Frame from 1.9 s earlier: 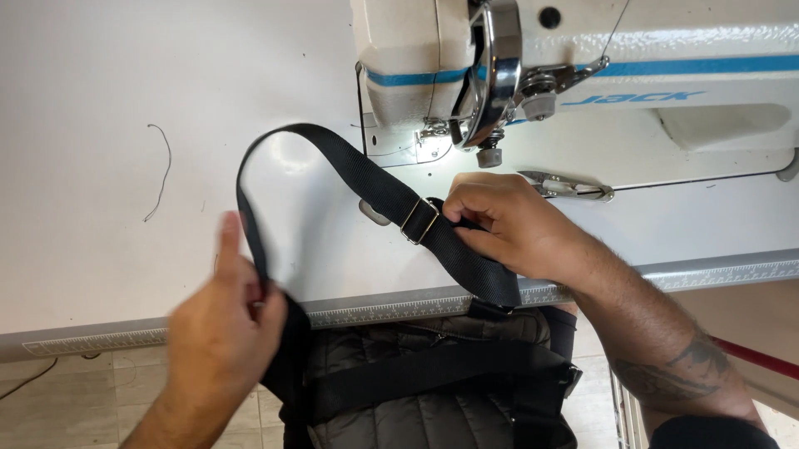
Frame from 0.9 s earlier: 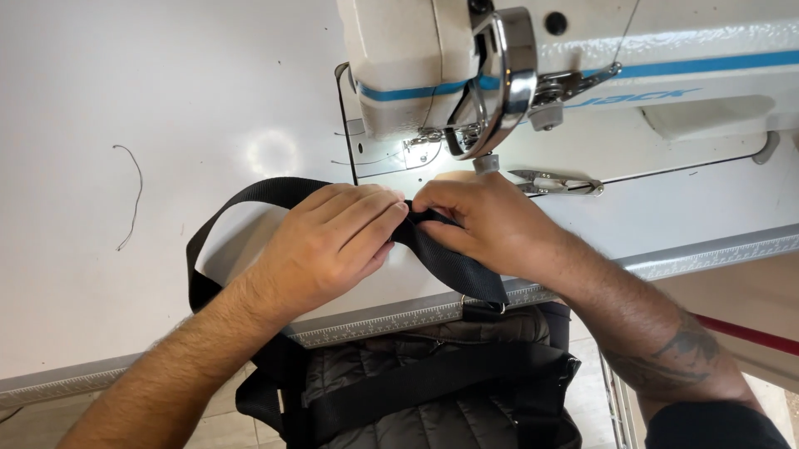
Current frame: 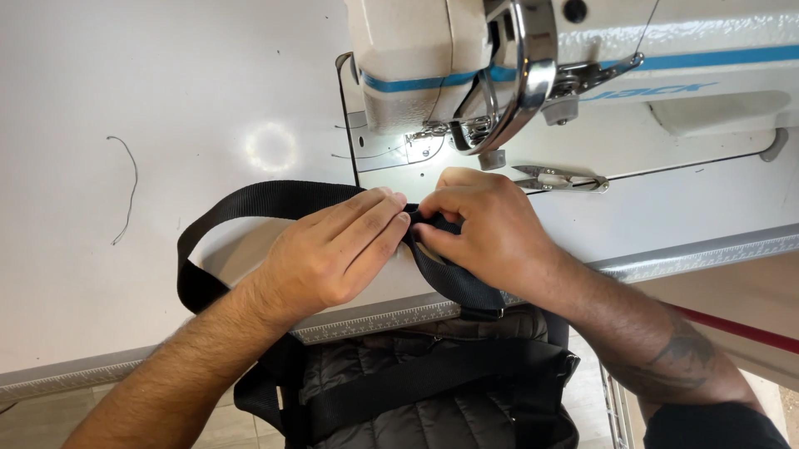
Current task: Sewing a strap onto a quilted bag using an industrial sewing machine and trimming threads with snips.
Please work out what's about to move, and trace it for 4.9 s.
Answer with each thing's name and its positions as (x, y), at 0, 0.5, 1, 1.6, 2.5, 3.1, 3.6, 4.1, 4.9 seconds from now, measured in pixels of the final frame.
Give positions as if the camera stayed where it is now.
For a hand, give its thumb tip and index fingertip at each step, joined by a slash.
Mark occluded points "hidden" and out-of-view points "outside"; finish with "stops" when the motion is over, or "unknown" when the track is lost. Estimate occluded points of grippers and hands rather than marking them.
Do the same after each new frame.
black webbing strap with metal slider: (412, 222) (410, 223) (400, 249) (403, 273) (407, 271) (414, 238) (425, 185) (384, 216) (383, 219)
dark quilted bag: (424, 388) (424, 388) (424, 388) (424, 388) (424, 388) (424, 388) (464, 381) (453, 386) (453, 386)
left hand: (401, 228)/(408, 217) (390, 251)/(395, 249) (402, 263)/(395, 216) (409, 293)/(396, 267) (409, 278)/(402, 266) (402, 236)/(397, 250) (406, 182)/(395, 207) (368, 212)/(355, 234) (370, 212)/(359, 229)
right hand: (421, 225)/(425, 216) (419, 220)/(420, 213) (418, 241)/(420, 246) (434, 277)/(430, 273) (439, 262)/(436, 270) (459, 233)/(444, 224) (459, 163)/(457, 172) (444, 177)/(410, 164) (422, 168)/(458, 130)

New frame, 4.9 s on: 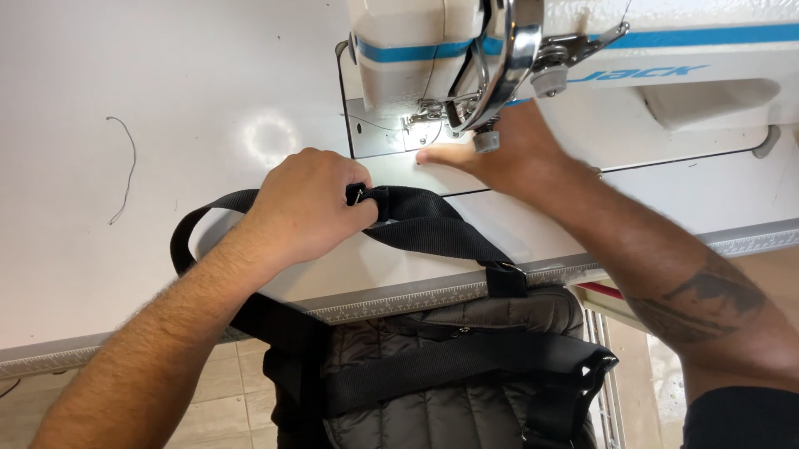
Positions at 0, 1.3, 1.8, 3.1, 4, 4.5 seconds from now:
left hand: (369, 195)/(358, 213) (370, 195)/(359, 207) (371, 206)/(369, 205) (370, 200)/(356, 216) (371, 198)/(365, 201) (369, 197)/(364, 197)
right hand: (422, 155)/(459, 118) (526, 148)/(543, 151) (544, 118)/(519, 114) (431, 154)/(438, 131) (495, 133)/(503, 129) (502, 124)/(522, 107)

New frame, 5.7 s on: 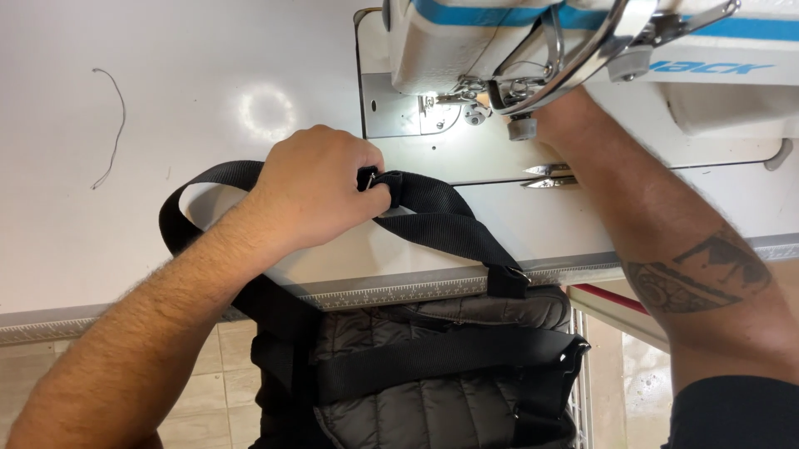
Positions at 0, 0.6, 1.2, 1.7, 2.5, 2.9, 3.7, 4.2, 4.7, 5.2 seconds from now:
black webbing strap with metal slider: (393, 187) (393, 183) (395, 184) (398, 178) (450, 150) (420, 134) (440, 165) (424, 159) (416, 162) (428, 156)
dark quilted bag: (441, 372) (441, 372) (441, 372) (441, 372) (454, 359) (456, 353) (458, 333) stops
left hand: (379, 190)/(372, 192) (384, 178)/(373, 184) (382, 186)/(375, 185) (385, 180)/(363, 194) (430, 150)/(423, 148) (400, 137)/(402, 136) (412, 205)/(434, 149) (417, 170)/(415, 168) (412, 179)/(407, 148) (412, 169)/(406, 169)
right hand: (543, 117)/(543, 126) (524, 105)/(522, 105) (534, 109)/(532, 111) (473, 181)/(457, 149) (509, 143)/(488, 152) (476, 152)/(460, 154) (464, 158)/(434, 143) (465, 164)/(463, 174) (461, 160)/(458, 171) (467, 149)/(462, 157)

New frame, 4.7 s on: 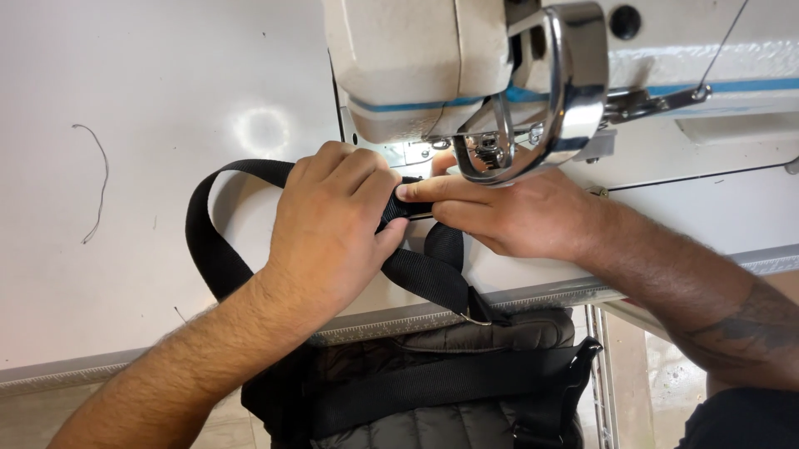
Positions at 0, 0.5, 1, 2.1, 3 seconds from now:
black webbing strap with metal slider: (398, 202) (409, 197) (413, 173) (425, 166) (426, 156)
left hand: (397, 217)/(387, 189) (395, 209)/(388, 211) (412, 192)/(403, 186) (410, 162)/(404, 170) (414, 159)/(394, 172)
right hand: (443, 199)/(442, 211) (448, 191)/(444, 198) (466, 181)/(443, 168) (481, 145)/(448, 139) (479, 140)/(463, 131)

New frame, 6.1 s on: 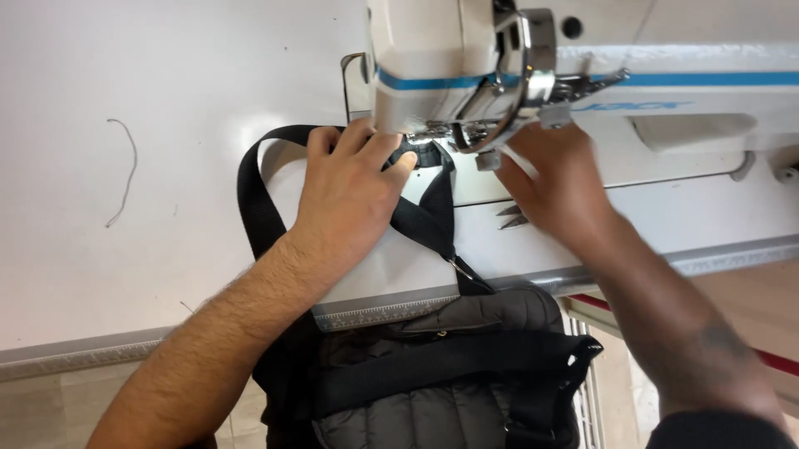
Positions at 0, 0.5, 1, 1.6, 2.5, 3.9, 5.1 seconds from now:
black webbing strap with metal slider: (423, 155) (415, 153) (408, 152) stops
left hand: (384, 173)/(400, 161) (395, 165)/(405, 159) (387, 167)/(399, 161) (389, 169)/(403, 162) (391, 168)/(402, 163) (372, 171)/(385, 167) (361, 175)/(375, 183)
right hand: (501, 159)/(502, 166) (447, 158)/(446, 143) (429, 169)/(425, 160) (465, 178)/(466, 171) (448, 154)/(444, 159) (443, 171)/(438, 163) (449, 174)/(441, 169)

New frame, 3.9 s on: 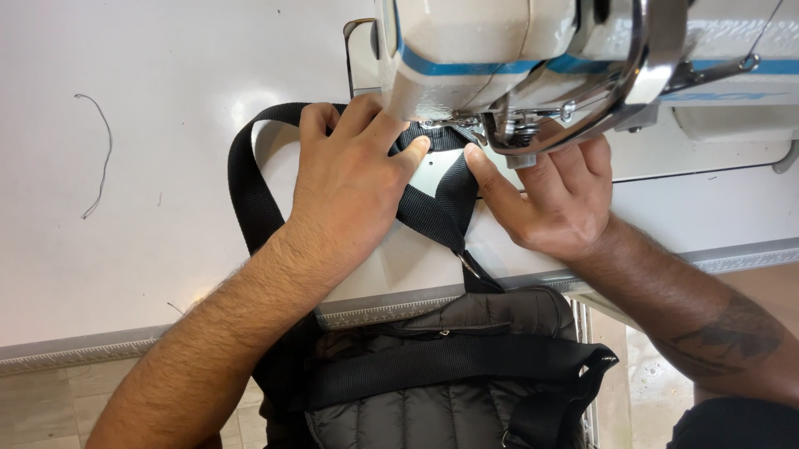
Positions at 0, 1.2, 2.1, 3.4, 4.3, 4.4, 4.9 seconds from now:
left hand: (390, 156)/(406, 152) (379, 161)/(395, 171) (382, 157)/(396, 162) (380, 159)/(397, 165) (395, 144)/(397, 157) (399, 144)/(399, 154) (395, 133)/(389, 152)
right hand: (474, 159)/(470, 151) (482, 164)/(474, 158) (485, 154)/(475, 153) (496, 159)/(483, 156) (475, 170)/(478, 169) (470, 169)/(477, 160) (481, 161)/(476, 156)

